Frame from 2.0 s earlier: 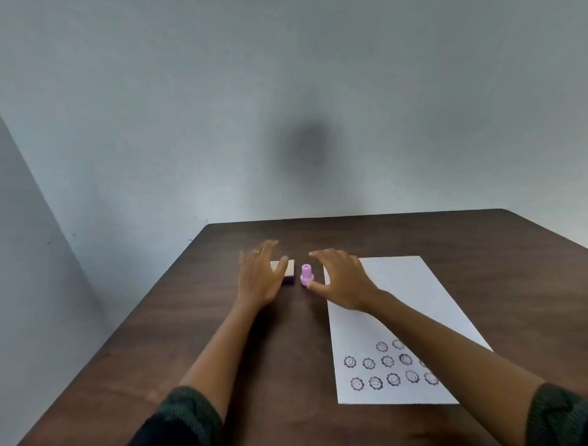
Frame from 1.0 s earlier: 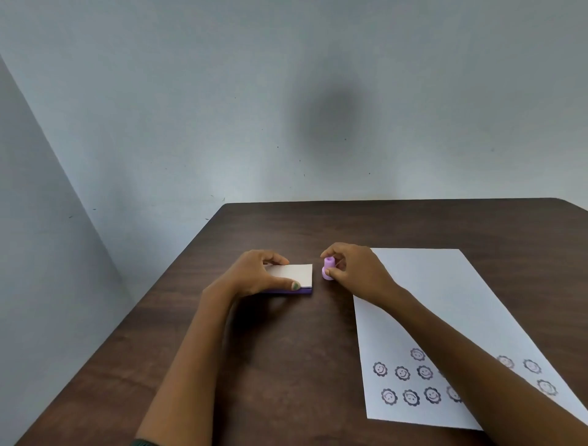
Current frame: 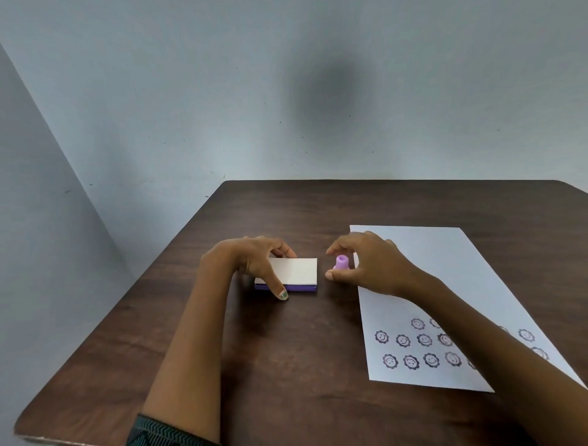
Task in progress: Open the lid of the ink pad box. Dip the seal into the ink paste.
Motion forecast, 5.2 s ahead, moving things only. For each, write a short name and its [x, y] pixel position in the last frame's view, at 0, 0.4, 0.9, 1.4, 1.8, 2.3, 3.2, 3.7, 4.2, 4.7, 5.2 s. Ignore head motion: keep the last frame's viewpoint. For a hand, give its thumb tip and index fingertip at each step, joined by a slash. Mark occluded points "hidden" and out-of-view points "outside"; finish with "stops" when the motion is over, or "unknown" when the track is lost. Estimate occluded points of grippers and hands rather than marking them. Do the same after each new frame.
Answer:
purple ink pad box with white lid: [288, 274] [286, 274] [284, 274] [283, 271] [281, 267] [284, 266] [282, 267] [303, 267] stops
small pink seal stamp: [342, 265] [342, 265] [342, 265] [342, 265] [342, 265] [342, 265] [342, 265] [344, 236] [350, 226] [349, 217] [372, 211]
round seal cap with yellow smiley: hidden hidden hidden hidden hidden hidden hidden [335, 236] [338, 226] [333, 214] [341, 254]
left hand: [288, 292]/[296, 258] [286, 292]/[295, 258] [287, 292]/[294, 258] [283, 292]/[283, 228] [281, 286]/[267, 205] [279, 285]/[273, 224] [285, 278]/[273, 226] [328, 231]/[322, 219] [340, 231]/[339, 220] [333, 219]/[337, 209] [345, 255]/[341, 247]
right hand: [324, 268]/[328, 252] [306, 284]/[303, 255] [306, 279]/[300, 255] [307, 243]/[306, 250] [305, 231]/[309, 241] [327, 235]/[319, 235] [318, 240]/[318, 239] [344, 235]/[343, 224] [350, 230]/[346, 215] [350, 222]/[351, 203] [372, 212]/[377, 197]

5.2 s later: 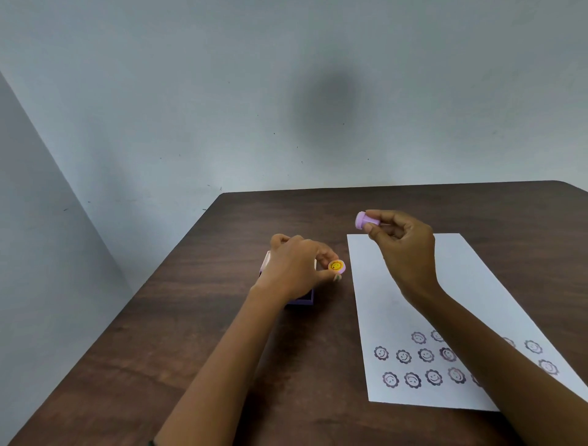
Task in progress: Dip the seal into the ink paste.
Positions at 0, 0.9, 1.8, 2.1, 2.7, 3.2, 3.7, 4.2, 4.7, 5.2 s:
purple ink pad box with white lid: [301, 297] [279, 281] [261, 299] [260, 300] [261, 290] [261, 292] [266, 292] stops
small pink seal stamp: [366, 222] [323, 248] [259, 282] [258, 284] stops
left hand: [341, 267]/[337, 258] [258, 297]/[263, 268] [256, 304]/[258, 275] stops
right hand: [367, 221]/[372, 206] [323, 244]/[328, 231] [252, 280]/[256, 269] [250, 282]/[258, 273] [261, 278]/[256, 269] [278, 283]/[255, 274] [284, 277]/[261, 270] [286, 278]/[261, 270] [286, 281]/[261, 271] [282, 282]/[259, 274]

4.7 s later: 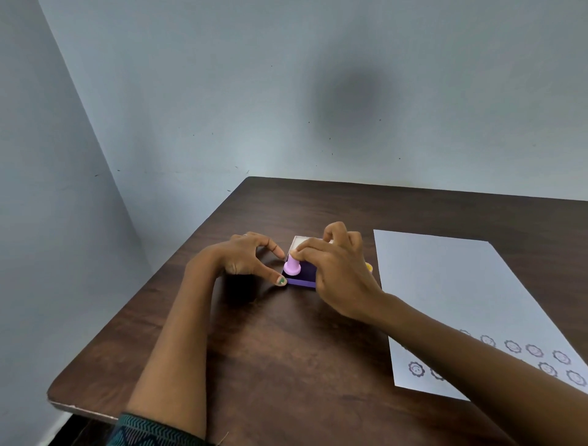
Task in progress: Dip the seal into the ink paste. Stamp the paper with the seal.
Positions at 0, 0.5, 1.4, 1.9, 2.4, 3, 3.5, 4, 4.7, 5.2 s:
small pink seal stamp: [292, 264] [291, 266] [291, 265] [291, 264] [332, 226] [372, 221] [433, 271] [434, 316] [433, 323] [434, 324]
left hand: [286, 283]/[286, 257] [285, 284]/[286, 258] [285, 283]/[285, 258] [285, 283]/[286, 258] [286, 283]/[286, 258] [302, 270]/[290, 244] [422, 321]/[410, 260] [424, 359]/[416, 284] stops
right hand: [318, 264]/[293, 252] [313, 265]/[291, 255] [290, 264]/[290, 256] [288, 263]/[289, 257] [343, 224]/[336, 216] [383, 223]/[368, 207] [446, 274]/[429, 255] [440, 319]/[424, 302] [441, 322]/[420, 308] [439, 323]/[419, 309]

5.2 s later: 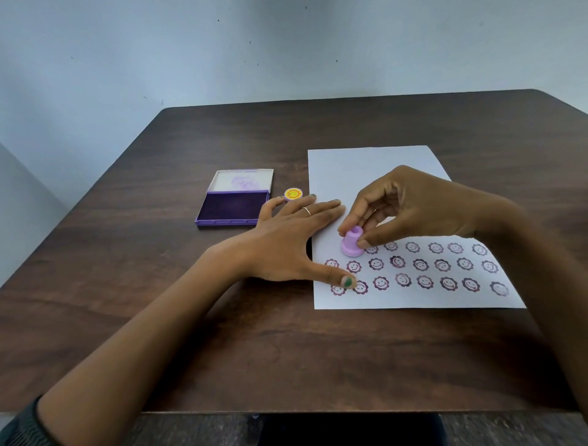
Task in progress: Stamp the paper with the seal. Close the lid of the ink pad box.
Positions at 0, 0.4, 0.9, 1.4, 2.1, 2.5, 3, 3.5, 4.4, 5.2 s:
small pink seal stamp: [353, 242] [352, 244] [353, 244] [352, 245] [352, 246] [353, 246] [353, 242] [393, 170] [366, 161] [337, 169]
left hand: [349, 277]/[346, 203] [348, 276]/[347, 203] [348, 277]/[347, 202] [348, 276]/[347, 202] [348, 275]/[347, 202] [347, 277]/[347, 203] [347, 277]/[347, 203] [348, 277]/[347, 202] [312, 191]/[304, 167] [299, 184]/[295, 179]
right hand: [357, 239]/[338, 228] [359, 239]/[339, 228] [354, 234]/[340, 230] [356, 232]/[341, 229] [356, 235]/[340, 230] [349, 236]/[337, 226] [347, 245]/[337, 228] [408, 166]/[397, 150] [373, 148]/[372, 136] [335, 160]/[338, 145]

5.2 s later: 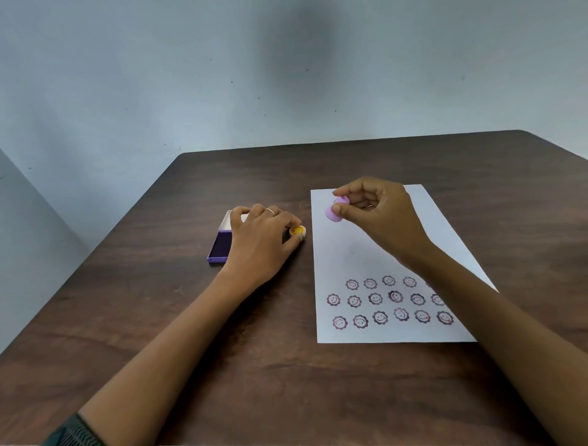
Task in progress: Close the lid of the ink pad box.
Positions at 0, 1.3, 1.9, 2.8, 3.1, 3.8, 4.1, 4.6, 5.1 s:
small pink seal stamp: [337, 209] [328, 202] [327, 208] [310, 220] [296, 229] stops
round seal cap with yellow smiley: [298, 231] [313, 205] [314, 210] hidden hidden hidden hidden hidden hidden
left hand: [302, 223]/[298, 218] [313, 206]/[313, 190] [311, 212]/[312, 195] [257, 211]/[239, 186] [242, 250]/[219, 204] [240, 265]/[222, 209] [240, 263]/[222, 209] [240, 262]/[223, 206] [239, 262]/[227, 211]
right hand: [333, 202]/[336, 189] [333, 203]/[334, 188] [330, 209]/[330, 194] [307, 215]/[308, 198] [292, 223]/[287, 211] [265, 202]/[265, 204] [259, 205]/[259, 207] [256, 192]/[256, 196] [252, 186]/[250, 189]

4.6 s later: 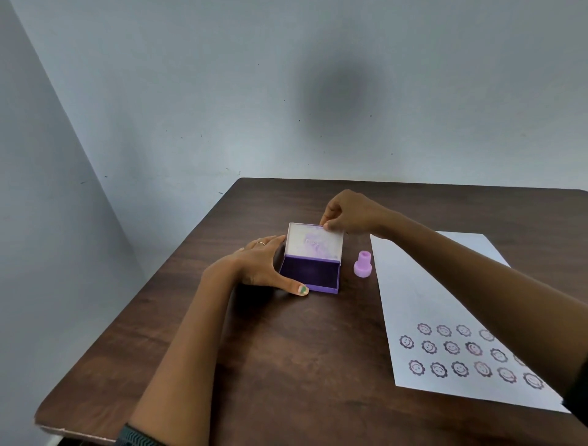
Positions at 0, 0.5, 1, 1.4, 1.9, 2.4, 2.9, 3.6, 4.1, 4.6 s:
purple ink pad box with white lid: [312, 261] [313, 260] [312, 261] [307, 273] [302, 272] [306, 273] [313, 275] [332, 249] [328, 234] [321, 230]
left hand: [305, 289]/[286, 232] [304, 289]/[291, 237] [305, 287]/[290, 239] [305, 290]/[297, 252] [302, 285]/[297, 253] [304, 283]/[300, 254] [319, 289]/[315, 251] [329, 290]/[330, 250] [332, 277]/[309, 228] [317, 279]/[298, 246]
right hand: [325, 224]/[323, 227] [324, 218]/[321, 219] [325, 224]/[322, 225] [316, 253]/[310, 250] [316, 275]/[307, 272] [326, 281]/[321, 283] [335, 281]/[326, 290] [330, 297]/[326, 294] [339, 326]/[334, 304] [341, 282]/[346, 256]

